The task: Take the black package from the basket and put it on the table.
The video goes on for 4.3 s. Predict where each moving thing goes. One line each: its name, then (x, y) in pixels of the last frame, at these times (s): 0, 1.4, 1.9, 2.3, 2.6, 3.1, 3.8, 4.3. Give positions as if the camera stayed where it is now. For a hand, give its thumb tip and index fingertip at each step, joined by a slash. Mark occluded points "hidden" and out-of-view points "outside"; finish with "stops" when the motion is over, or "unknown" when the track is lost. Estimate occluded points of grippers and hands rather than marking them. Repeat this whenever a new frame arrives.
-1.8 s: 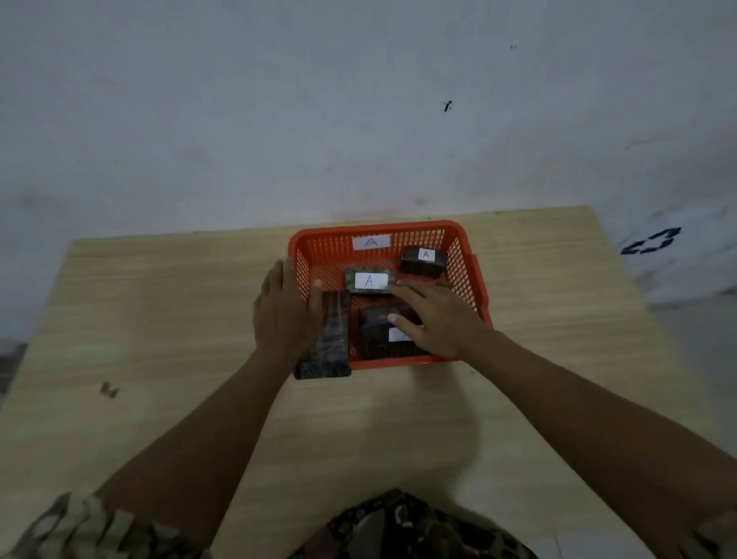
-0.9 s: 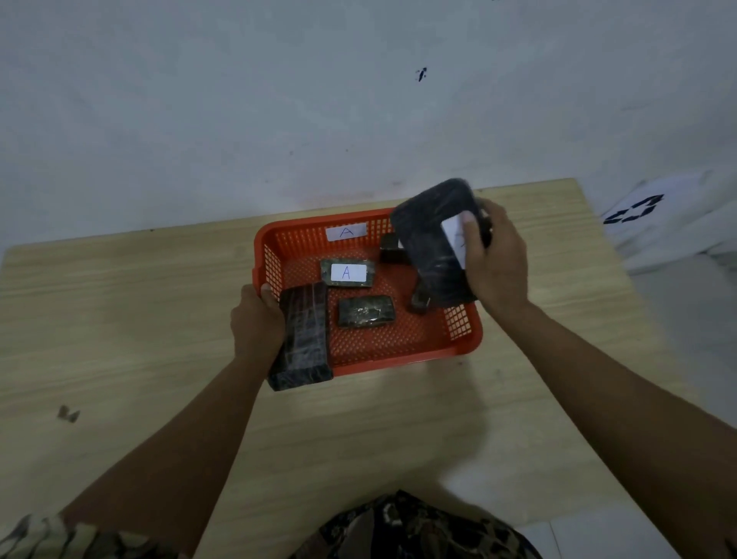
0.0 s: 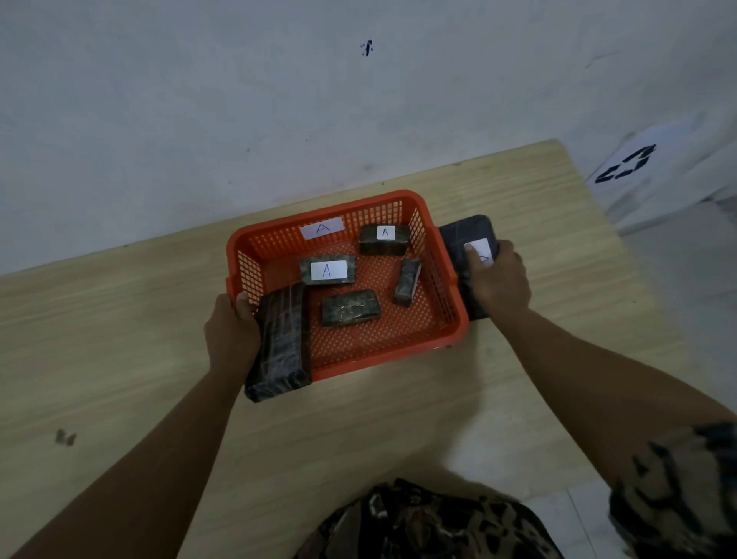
long black package: (280, 342) (334, 307) (459, 171) (445, 191) (450, 203) stops
small narrow black package: (407, 280) (407, 280) (407, 280) (407, 280) (407, 280) (407, 280) (425, 217) (514, 240)
left hand: (239, 294)/(235, 308) (276, 255)/(249, 236) (359, 209)/(343, 201) (357, 207)/(340, 220) (360, 207)/(340, 221) (359, 210)/(341, 223) (360, 214)/(341, 228) (361, 214)/(342, 229)
right hand: (471, 246)/(490, 251) (325, 289)/(334, 289) (463, 167)/(475, 150) (451, 209)/(452, 181) (448, 223)/(444, 202) (409, 254)/(390, 247) (422, 208)/(418, 181) (517, 232)/(527, 220)

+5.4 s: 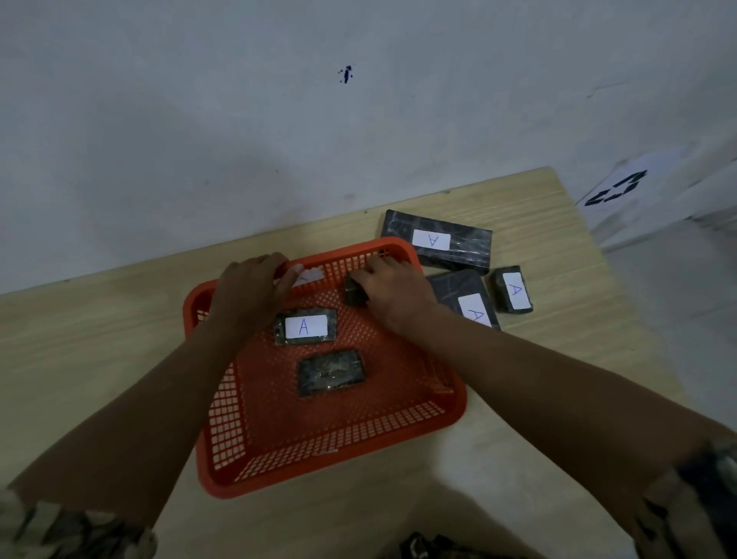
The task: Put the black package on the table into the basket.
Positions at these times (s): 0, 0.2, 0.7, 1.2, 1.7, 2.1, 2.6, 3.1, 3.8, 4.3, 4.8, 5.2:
small shiny wrapped package: (305, 326) (305, 326) (301, 326) (301, 319) (315, 304) stops
small dark green wrapped package: (332, 372) (332, 372) (332, 372) (332, 372) (332, 372) (329, 374) (334, 335) (356, 335) (371, 327) (370, 318) (381, 312) (381, 312)
left hand: (298, 266)/(284, 272) (298, 265)/(284, 273) (294, 267)/(288, 258) (278, 270)/(267, 281) (275, 271)/(264, 283) (277, 271)/(266, 281) (278, 272)/(266, 284) (277, 272)/(265, 282) (278, 272)/(267, 279) (278, 271)/(263, 284) (314, 260)/(299, 255) (327, 257)/(310, 261)
right hand: (365, 294)/(355, 272) (371, 291)/(359, 268) (323, 329)/(315, 307) (307, 332)/(293, 301) (327, 313)/(323, 296) (328, 400)/(305, 359) (343, 312)/(324, 328) (357, 337)/(354, 321) (382, 336)/(371, 301) (382, 326)/(372, 293) (460, 255)/(464, 245) (505, 283)/(513, 279)

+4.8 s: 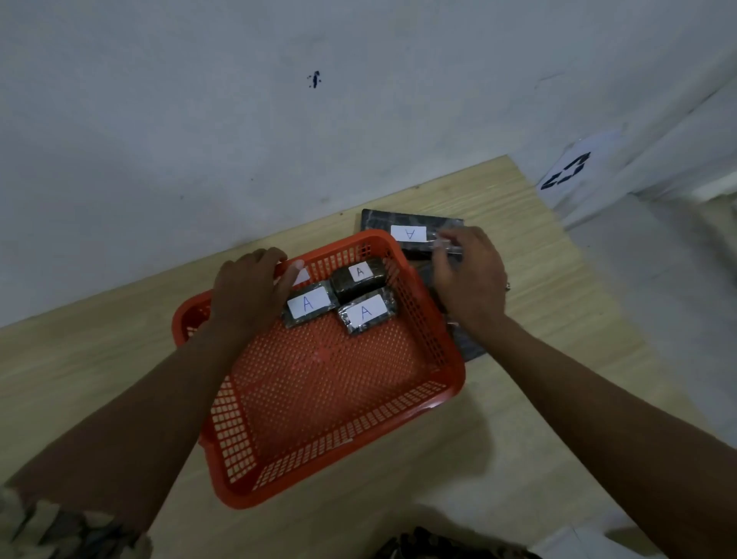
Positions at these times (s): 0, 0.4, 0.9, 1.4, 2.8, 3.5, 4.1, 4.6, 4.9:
long black package: (412, 233) (412, 233) (412, 233) (412, 233) (400, 228) (390, 215) (313, 287) (273, 384) (260, 396)
small narrow black package: (487, 268) (491, 266) (450, 231) (316, 335) stops
left hand: (299, 264)/(282, 262) (312, 260)/(294, 267) (312, 260)/(295, 268) (306, 261)/(292, 274) (307, 262)/(292, 275) (306, 264)/(293, 272) (221, 356)/(187, 326) (190, 383)/(216, 389) (187, 385)/(211, 389)
right hand: (440, 243)/(442, 233) (482, 266)/(488, 261) (434, 241)/(455, 214) (326, 348)/(308, 317) (373, 231)/(376, 198) (378, 213)/(381, 187) (294, 266)/(302, 233) (267, 361)/(279, 336) (258, 374)/(263, 355)

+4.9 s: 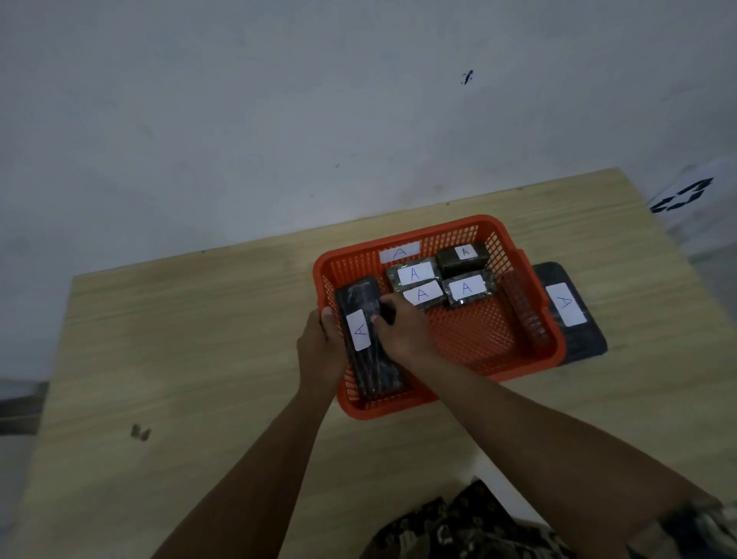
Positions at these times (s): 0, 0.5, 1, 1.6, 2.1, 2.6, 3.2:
wide flat black package: (563, 312) (563, 312) (563, 312) (552, 311) (564, 274) (501, 272) (470, 338)
left hand: (325, 307)/(337, 319) (327, 306)/(338, 317) (409, 256)/(393, 239) (443, 226)/(427, 233) (445, 226)/(427, 235) (437, 232)/(418, 243) (439, 229)/(418, 243)
right hand: (373, 316)/(377, 303) (366, 345)/(367, 309) (515, 266)/(513, 258) (551, 304)/(566, 311) (563, 266)/(584, 258) (494, 269)/(491, 243) (461, 315)/(450, 300)

